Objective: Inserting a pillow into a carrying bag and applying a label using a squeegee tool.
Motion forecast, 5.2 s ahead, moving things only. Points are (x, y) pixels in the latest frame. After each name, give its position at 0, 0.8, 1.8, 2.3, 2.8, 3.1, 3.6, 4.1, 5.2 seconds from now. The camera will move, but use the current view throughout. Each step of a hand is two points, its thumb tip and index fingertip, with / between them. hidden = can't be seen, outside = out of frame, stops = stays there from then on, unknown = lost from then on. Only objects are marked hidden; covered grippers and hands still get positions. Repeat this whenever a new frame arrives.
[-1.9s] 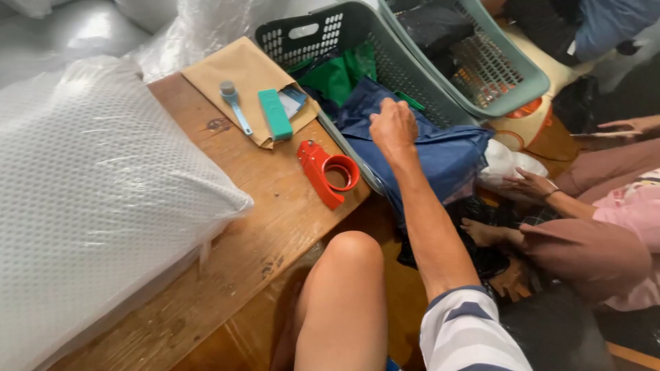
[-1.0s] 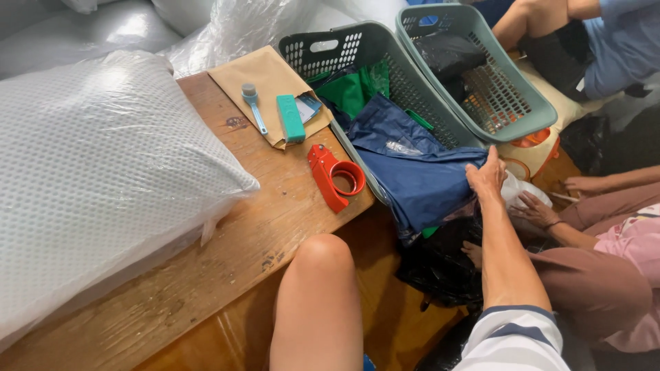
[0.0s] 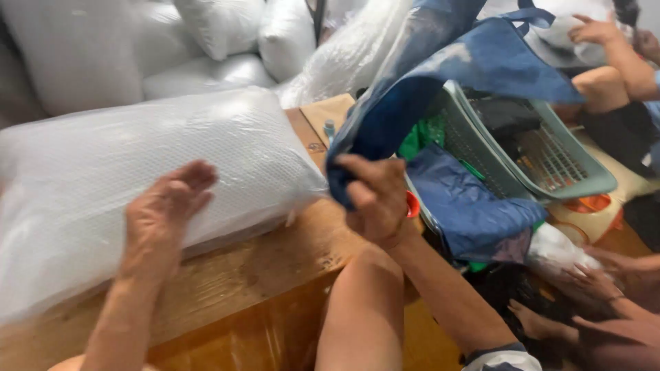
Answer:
navy and clear plastic carrying bag: (438, 62) (202, 146) (180, 164) (172, 182) (145, 218) (149, 215) (123, 228) (112, 212) (121, 196)
left hand: (176, 186)/(193, 161) (133, 173)/(132, 168) outside outside (76, 221)/(57, 184) (80, 210)/outside (188, 206)/(154, 161) (117, 286)/(114, 218) (296, 119)/(291, 118)
right hand: (341, 198)/(347, 191) (213, 200)/(212, 176) (353, 114)/(356, 136) (340, 138)/(346, 127) (208, 333)/(205, 332) (286, 160)/(290, 147) (222, 289)/(235, 281) (312, 142)/(318, 129) (300, 132)/(300, 132)

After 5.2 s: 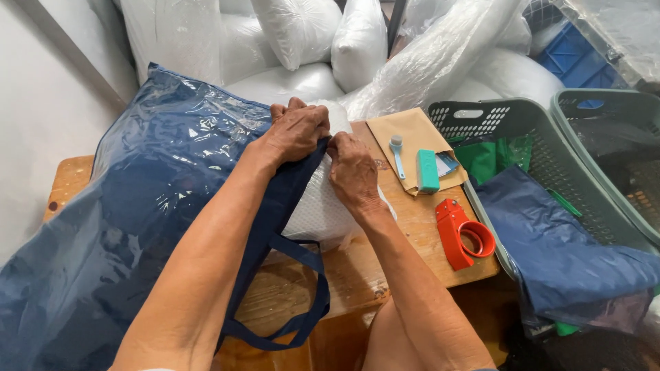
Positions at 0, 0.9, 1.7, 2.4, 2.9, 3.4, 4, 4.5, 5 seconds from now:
navy and clear plastic carrying bag: (155, 211) (147, 240) (159, 226) (158, 223) (163, 220) (159, 226) (122, 248) (162, 228) (182, 220)
left hand: (327, 134)/(322, 132) (310, 150)/(284, 129) (302, 101)/(289, 86) (278, 137)/(279, 131) (280, 150)/(280, 138) (286, 227)/(271, 203) (196, 207)/(189, 192) (277, 227)/(248, 205) (135, 177)/(136, 180)
right hand: (330, 149)/(330, 149) (292, 207)/(290, 209) (280, 231)/(279, 235) (259, 298)/(263, 295) (251, 325)/(257, 310) (328, 235)/(322, 225) (221, 186)/(205, 188) (274, 151)/(282, 136) (295, 153)/(304, 125)

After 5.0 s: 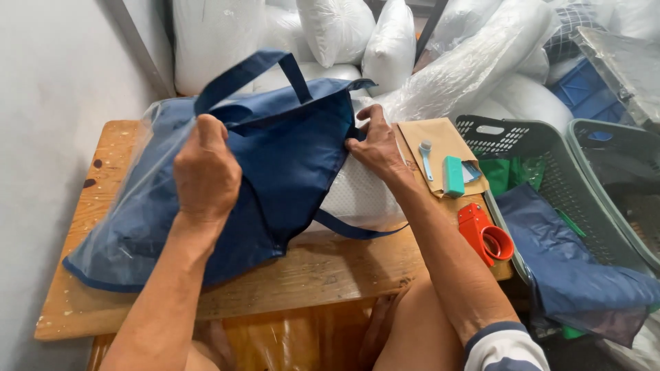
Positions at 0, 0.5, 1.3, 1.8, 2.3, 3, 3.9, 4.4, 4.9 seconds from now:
navy and clear plastic carrying bag: (247, 185) (237, 181) (228, 91) (256, 71) (278, 8) (270, 72) (267, 82) (274, 96) (271, 117)
white textured pillow in plastic wrap: (356, 196) (356, 196) (356, 196) (356, 196) (356, 196) (356, 196) (356, 196) (284, 136) (270, 172)
left hand: (222, 137)/(225, 140) (216, 122)/(221, 129) outside (171, 71)/(141, 63) outside (176, 49)/(169, 46) (162, 65)/(158, 65) (151, 118)/(157, 124) (93, 147)/(98, 143)
right hand: (350, 141)/(362, 116) (329, 83)/(341, 72) (330, 35)/(338, 20) (376, 41)/(377, 49) (387, 22)/(384, 25) (392, 75)/(383, 70) (379, 97)/(376, 94) (402, 115)/(397, 119) (443, 131)/(440, 133)

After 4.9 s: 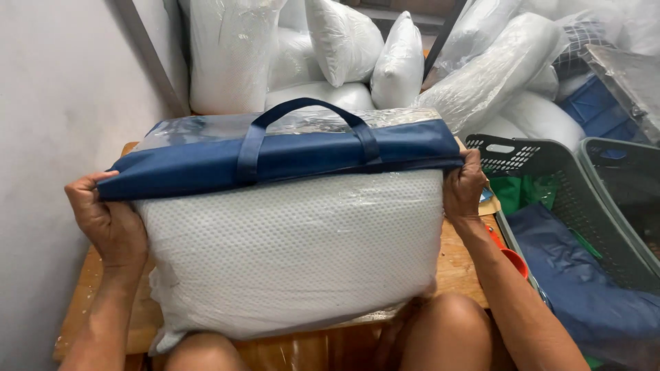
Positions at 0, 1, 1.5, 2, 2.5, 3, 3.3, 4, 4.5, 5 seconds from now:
navy and clear plastic carrying bag: (284, 149) (294, 171) (298, 170) (306, 166) (295, 179) (291, 189) (288, 196) (288, 172) stops
white textured pillow in plastic wrap: (294, 237) (293, 254) (294, 253) (300, 245) (301, 253) (294, 254) (292, 255) (295, 242) stops
left hand: (108, 186)/(113, 181) (132, 211)/(130, 216) (155, 224)/(155, 206) (153, 223)/(150, 220) (124, 229)/(135, 227) (135, 266)/(124, 269) (154, 292)/(150, 289) (163, 238)/(172, 219) (164, 227)/(170, 208) (178, 245)/(167, 217)
right hand: (456, 157)/(453, 160) (443, 196)/(446, 190) (443, 201)/(443, 196) (459, 208)/(456, 198) (462, 213)/(461, 205) (440, 228)/(442, 227) (428, 222)/(424, 211) (429, 207)/(423, 199) (420, 214)/(411, 197) (416, 215)/(410, 214)

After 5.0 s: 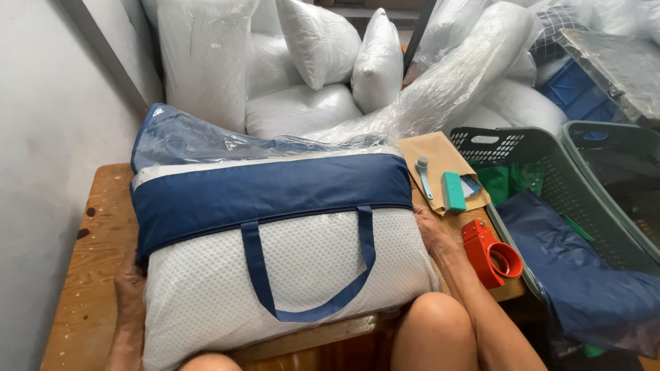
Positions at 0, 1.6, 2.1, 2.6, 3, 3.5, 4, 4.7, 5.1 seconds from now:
navy and clear plastic carrying bag: (270, 180) (273, 181) (276, 186) (277, 191) (275, 196) (268, 204) (265, 214) (275, 198) (271, 216)
white textured pillow in plastic wrap: (284, 247) (284, 249) (285, 247) (286, 252) (281, 249) (274, 261) (273, 258) (281, 241) (281, 243)
right hand: (399, 212)/(393, 212) (422, 208)/(422, 204) (429, 208)/(420, 197) (387, 252)/(406, 194) (385, 240)/(400, 211) (391, 246)/(393, 215) (399, 253)/(406, 231) (393, 233)/(414, 229) (428, 274)/(409, 223)

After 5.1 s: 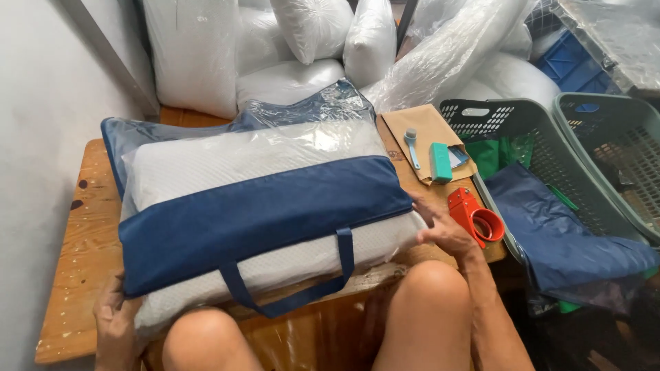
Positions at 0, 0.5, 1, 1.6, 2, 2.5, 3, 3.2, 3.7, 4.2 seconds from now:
navy and clear plastic carrying bag: (258, 185) (259, 167) (255, 163) (262, 166) (255, 169) (255, 164) (257, 163) (254, 163) (261, 168) (263, 170)
white textured pillow in plastic wrap: (268, 211) (262, 193) (259, 188) (264, 179) (259, 180) (259, 180) (263, 173) (256, 172) (259, 163) (258, 155)
left hand: (138, 296)/(141, 267) (153, 247)/(133, 256) (132, 264)/(127, 242) (155, 242)/(154, 255) (143, 259)/(131, 257) (142, 231)/(139, 242) (144, 246)/(128, 246) (139, 237)/(133, 239) (146, 247)/(137, 251) (194, 257)/(187, 226)
right hand: (412, 240)/(396, 193) (380, 204)/(392, 197) (392, 216)/(396, 190) (384, 183)/(397, 194) (384, 215)/(392, 186) (386, 194)/(404, 182) (388, 182)/(409, 172) (385, 189)/(398, 170) (388, 180)/(410, 187) (319, 245)/(305, 229)

